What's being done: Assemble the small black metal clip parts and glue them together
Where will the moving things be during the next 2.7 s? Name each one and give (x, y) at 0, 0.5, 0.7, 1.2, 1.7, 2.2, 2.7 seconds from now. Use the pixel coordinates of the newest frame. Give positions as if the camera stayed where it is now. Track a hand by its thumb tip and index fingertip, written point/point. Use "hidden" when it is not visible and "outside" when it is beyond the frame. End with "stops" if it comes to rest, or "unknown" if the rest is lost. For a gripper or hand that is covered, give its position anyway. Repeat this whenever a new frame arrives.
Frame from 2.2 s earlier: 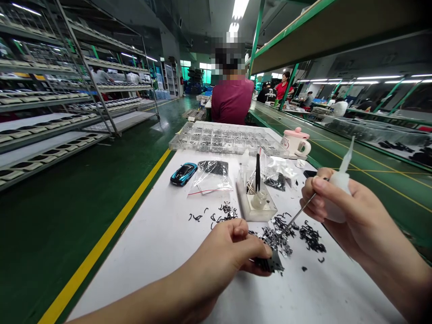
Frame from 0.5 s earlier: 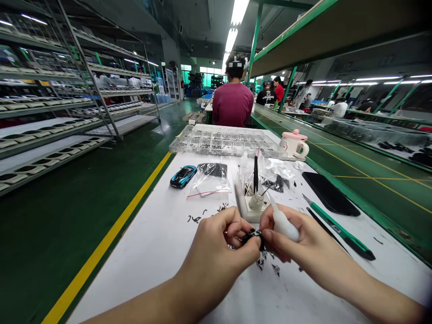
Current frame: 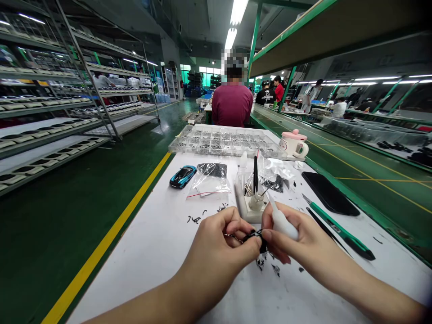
black and silver clip assembly: (254, 238) (252, 235) (255, 243) (270, 257) (277, 250) (268, 236) (270, 237)
white plastic glue bottle: (284, 225) (289, 186) (281, 191) stops
left hand: (259, 238)/(235, 240) (251, 237)/(224, 247) (254, 246)/(229, 266) (261, 259)/(236, 308) (264, 258)/(250, 288) (261, 253)/(263, 243) (260, 255)/(265, 238)
right hand: (258, 233)/(269, 236) (281, 185)/(281, 184) (272, 190)/(271, 190) (293, 233)/(290, 211) (291, 255)/(283, 252) (297, 241)/(285, 228) (297, 200)/(293, 178)

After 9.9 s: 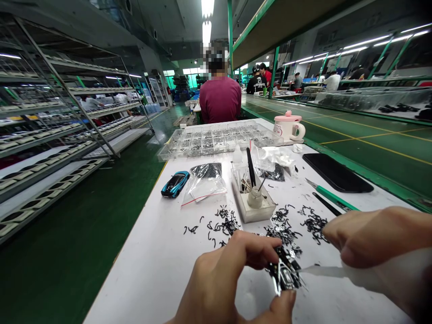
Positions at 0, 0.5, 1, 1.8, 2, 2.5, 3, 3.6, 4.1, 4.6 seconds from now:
black and silver clip assembly: (284, 270) (276, 254) (254, 235) (259, 237) (255, 235) (259, 234) (251, 228) (265, 238) (275, 255) (281, 259)
white plastic glue bottle: hidden (356, 153) (323, 165) (295, 176) (290, 178) stops
left hand: (279, 293)/(280, 271) (260, 269)/(268, 255) (256, 243)/(244, 230) (262, 246)/(244, 233) (259, 241)/(240, 228) (261, 241)/(244, 228) (255, 229)/(239, 224) (277, 252)/(257, 222) (274, 274)/(273, 236) (269, 277)/(284, 250)

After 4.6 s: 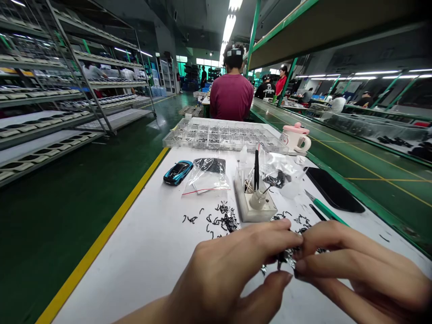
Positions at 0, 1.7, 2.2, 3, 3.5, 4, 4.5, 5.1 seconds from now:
black and silver clip assembly: (289, 257) hidden hidden (284, 247) (282, 242) (279, 245) (277, 250) (273, 255)
thin metal applicator rod: (265, 192) (265, 192) (265, 192) (265, 192) (265, 192) (265, 192) (260, 192) (324, 191)
left hand: (275, 272)/(299, 248) (272, 275)/(312, 268) (279, 288)/(322, 283) (283, 265)/(284, 230) (286, 260)/(274, 224) (296, 267)/(268, 236) (261, 268)/(257, 241) (263, 256)/(263, 246)

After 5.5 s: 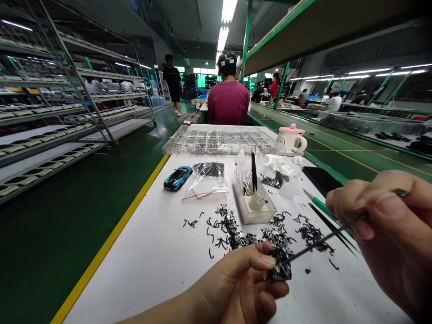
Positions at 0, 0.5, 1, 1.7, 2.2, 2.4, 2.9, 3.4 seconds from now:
black and silver clip assembly: (279, 266) (283, 271) (282, 267) (275, 250) (277, 250) (277, 252) (276, 248) (275, 240)
thin metal applicator rod: (334, 233) (322, 212) (312, 194) (263, 192) stops
left hand: (271, 262)/(267, 246) (276, 271)/(276, 251) (273, 268)/(269, 253) (272, 257)/(273, 241) (273, 243)/(272, 236) (276, 233)/(265, 228) (278, 258)/(251, 242) (268, 228)/(252, 224)

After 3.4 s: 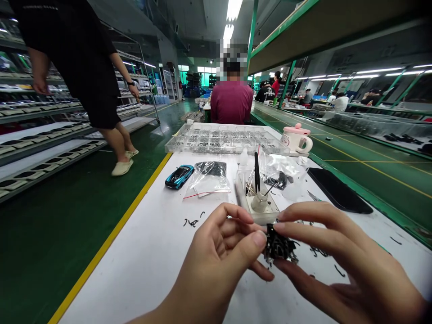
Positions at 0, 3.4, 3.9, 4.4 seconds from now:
white plastic glue bottle: (292, 191) (289, 190) (310, 185) (310, 185)
left hand: (271, 231)/(254, 227) (319, 245)/(306, 249) (289, 157)/(285, 150) (294, 161)/(288, 157)
right hand: (291, 259)/(278, 240) (289, 190)/(285, 189) (298, 181)/(294, 182) (299, 180)/(294, 179)

